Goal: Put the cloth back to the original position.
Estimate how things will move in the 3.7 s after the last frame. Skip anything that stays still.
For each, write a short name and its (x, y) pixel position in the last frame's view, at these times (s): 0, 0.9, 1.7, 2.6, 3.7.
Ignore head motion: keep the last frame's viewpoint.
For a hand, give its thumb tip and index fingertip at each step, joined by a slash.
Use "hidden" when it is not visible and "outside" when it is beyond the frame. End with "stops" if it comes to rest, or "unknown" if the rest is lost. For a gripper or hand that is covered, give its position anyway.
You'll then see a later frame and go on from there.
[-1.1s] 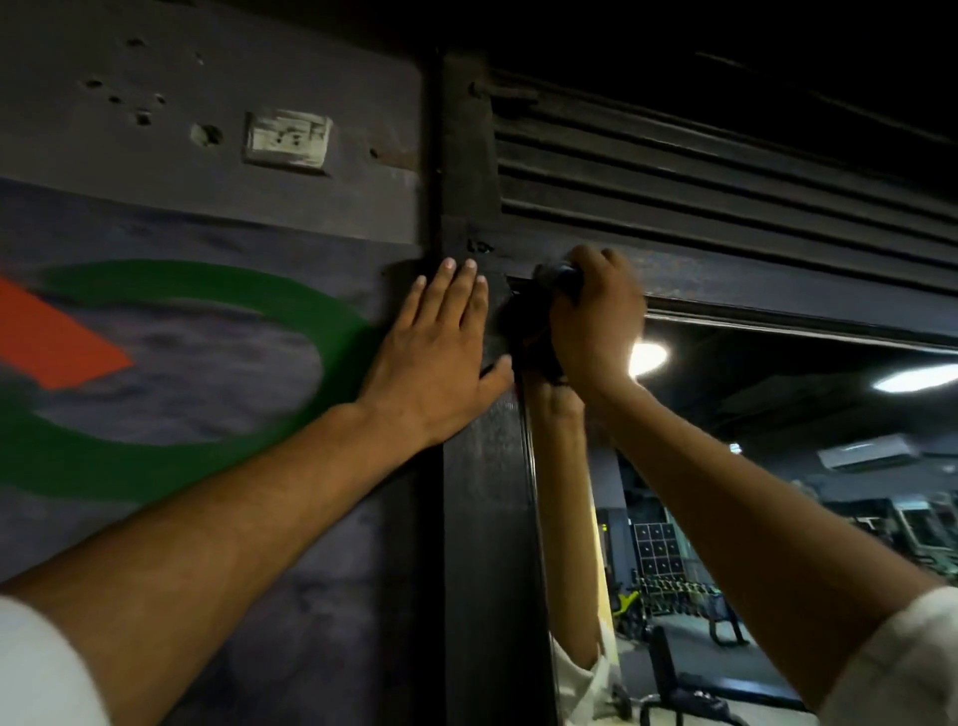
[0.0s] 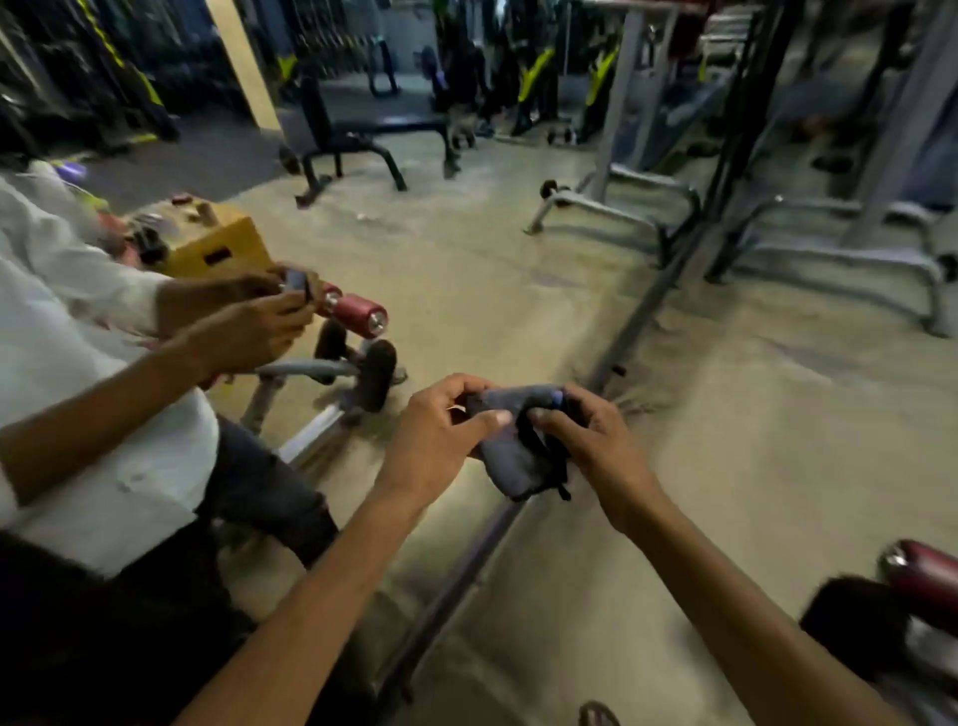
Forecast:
dark gray cloth with blue trim: (519, 439) (716, 415) (935, 425) outside outside
left hand: (495, 418)/(496, 398) (710, 399)/(708, 394) (943, 406)/(921, 425) outside outside
right hand: (537, 414)/(526, 407) (731, 424)/(754, 421) (953, 426)/outside outside outside

